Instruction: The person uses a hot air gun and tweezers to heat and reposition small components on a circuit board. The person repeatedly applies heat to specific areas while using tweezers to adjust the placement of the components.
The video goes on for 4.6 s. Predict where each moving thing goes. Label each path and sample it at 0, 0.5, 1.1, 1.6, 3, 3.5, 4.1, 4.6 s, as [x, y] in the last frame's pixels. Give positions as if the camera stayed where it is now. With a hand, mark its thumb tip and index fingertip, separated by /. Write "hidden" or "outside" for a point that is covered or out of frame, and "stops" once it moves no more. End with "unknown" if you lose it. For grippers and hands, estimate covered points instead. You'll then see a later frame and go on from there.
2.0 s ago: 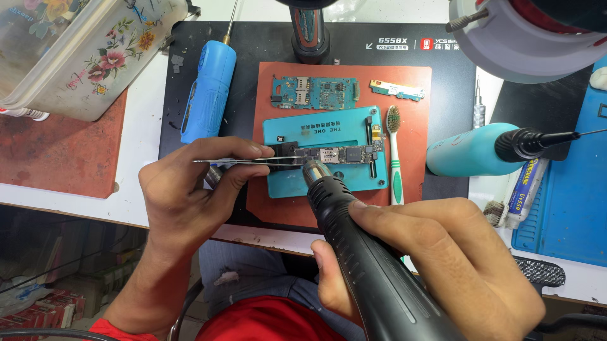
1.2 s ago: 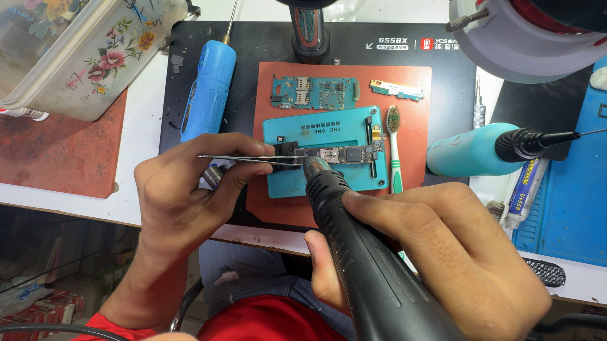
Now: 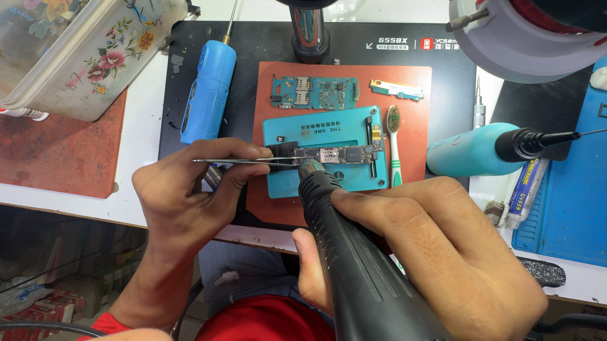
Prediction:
black hot air gun: [357, 261] [357, 261] [352, 261] [360, 263] [369, 265] [368, 261] stops
metal tweezers: [249, 161] [248, 164] [246, 163] [243, 173] [250, 168] [248, 161] stops
left hand: [256, 159]/[248, 144] [256, 161]/[248, 147] [256, 162]/[247, 148] [254, 174]/[242, 155] [261, 168]/[250, 151] [258, 159]/[248, 142] stops
right hand: [301, 234]/[340, 193] [306, 235]/[344, 196] [296, 243]/[338, 196] [306, 250]/[349, 203] [316, 243]/[361, 200] [316, 243]/[358, 199] [310, 233]/[356, 193] [310, 233]/[356, 193]

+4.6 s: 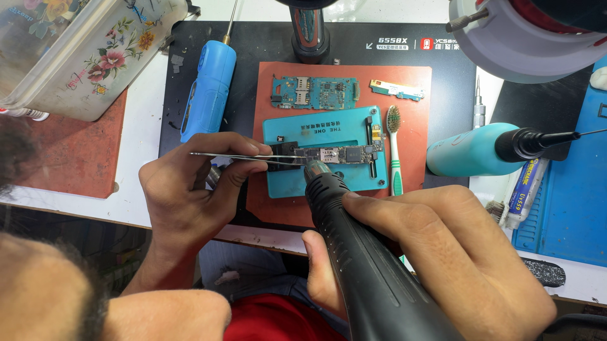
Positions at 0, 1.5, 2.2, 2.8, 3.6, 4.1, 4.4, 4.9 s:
right hand: [309, 232]/[355, 193] [305, 221]/[345, 183] [301, 221]/[342, 185] [300, 228]/[340, 190] [305, 234]/[344, 194] [305, 230]/[344, 193] [303, 233]/[342, 196] [308, 225]/[354, 188]

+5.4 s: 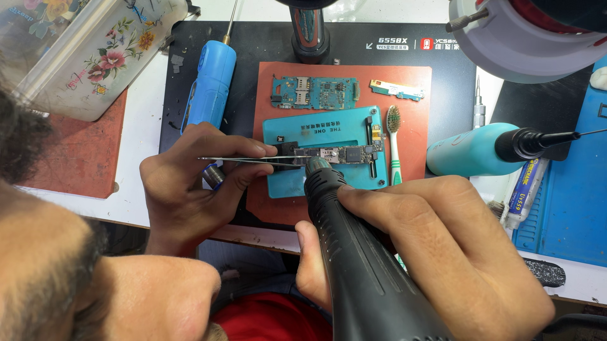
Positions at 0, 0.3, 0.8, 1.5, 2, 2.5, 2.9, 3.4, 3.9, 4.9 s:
black hot air gun: [359, 259] [359, 259] [358, 258] [363, 261] [363, 262] [350, 265] [367, 268] [362, 261] stops
metal tweezers: [252, 160] [252, 158] [253, 159] [244, 160] [155, 161] [102, 170] [240, 183] [242, 162] [247, 164] [226, 168]
left hand: [270, 163]/[254, 145] [270, 160]/[254, 145] [272, 161]/[257, 146] [262, 163]/[246, 148] [172, 170]/[159, 150] [134, 168]/[102, 163] [258, 185]/[240, 167] [257, 165]/[240, 150] [263, 165]/[248, 150] [237, 172]/[225, 155]
right hand: [305, 224]/[351, 186] [305, 225]/[351, 187] [306, 224]/[349, 187] [311, 233]/[354, 198] [305, 246]/[355, 206] [299, 244]/[343, 204] [310, 266]/[360, 217] [311, 224]/[358, 194] [311, 230]/[354, 194] [305, 236]/[353, 195]

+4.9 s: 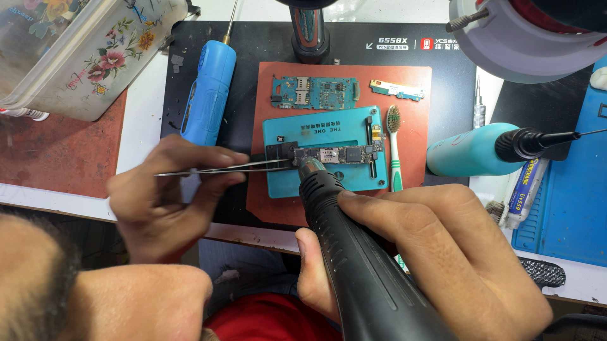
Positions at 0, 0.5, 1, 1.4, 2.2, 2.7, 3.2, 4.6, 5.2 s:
black hot air gun: [357, 261] [364, 265] [384, 259] [382, 261] [356, 265] [352, 264] stops
metal tweezers: [224, 170] [243, 171] [252, 173] [246, 182] [237, 170] [238, 169] [240, 168] [253, 165] [250, 182]
left hand: [235, 173]/[223, 157] [261, 174]/[245, 154] [267, 175]/[254, 156] [258, 185]/[248, 165] [250, 171]/[237, 157] [250, 172]/[238, 156] [250, 171]/[240, 155] [265, 167]/[254, 150] [255, 185]/[250, 159]
right hand: [303, 237]/[351, 196] [307, 248]/[359, 207] [336, 261]/[367, 216] [335, 263]/[357, 220] [301, 252]/[349, 207] [298, 248]/[346, 201] [302, 238]/[347, 196] [299, 223]/[340, 187] [302, 241]/[342, 200]

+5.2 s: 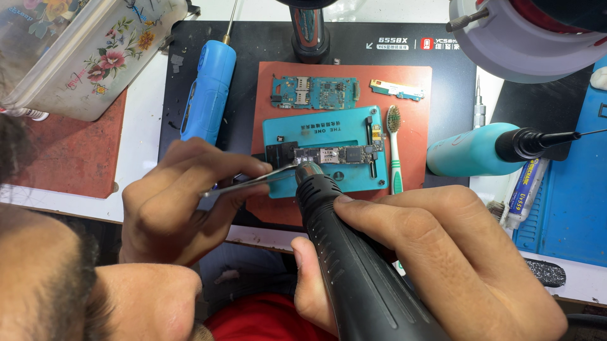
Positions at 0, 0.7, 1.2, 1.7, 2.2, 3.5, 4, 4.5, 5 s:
black hot air gun: [354, 264] [365, 263] [363, 262] [361, 262] [367, 263] [382, 263] [381, 261] [375, 261] [376, 261]
metal tweezers: [251, 182] [246, 157] [245, 154] [246, 150] [227, 139] [254, 152] [253, 148] [253, 148] [249, 145]
left hand: [257, 185]/[252, 159] [263, 161]/[250, 140] [263, 158]/[253, 140] [264, 151]/[248, 135] [248, 138]/[228, 125] [273, 158]/[256, 137] [272, 152]/[256, 133] [273, 151]/[254, 134] [267, 149]/[251, 129]
right hand: [304, 242]/[345, 201] [308, 237]/[355, 200] [313, 230]/[354, 195] [309, 233]/[354, 195] [309, 239]/[360, 198] [333, 226]/[374, 188] [331, 232]/[375, 195] [322, 227]/[365, 192] [322, 230]/[368, 195]

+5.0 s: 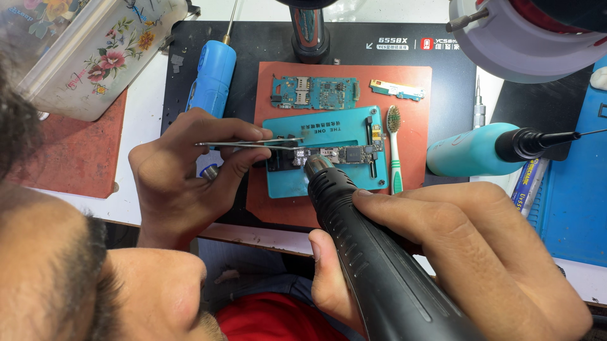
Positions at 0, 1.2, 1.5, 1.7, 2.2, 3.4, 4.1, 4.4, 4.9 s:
metal tweezers: [249, 144] [252, 151] [246, 148] [247, 141] [255, 156] [260, 147] [260, 149] [257, 153] [262, 147]
left hand: [267, 148]/[251, 129] [271, 156]/[257, 137] [266, 150]/[251, 135] [266, 141]/[247, 126] [274, 158]/[259, 138] [279, 151]/[262, 132] [281, 153]/[263, 134] [274, 160]/[260, 140] [280, 153]/[264, 131]
right hand: [322, 229]/[368, 195] [315, 233]/[361, 194] [319, 230]/[365, 195] [317, 230]/[363, 195] [328, 239]/[371, 200] [328, 229]/[375, 195] [333, 229]/[374, 191] [333, 223]/[374, 192] [336, 227]/[378, 192]

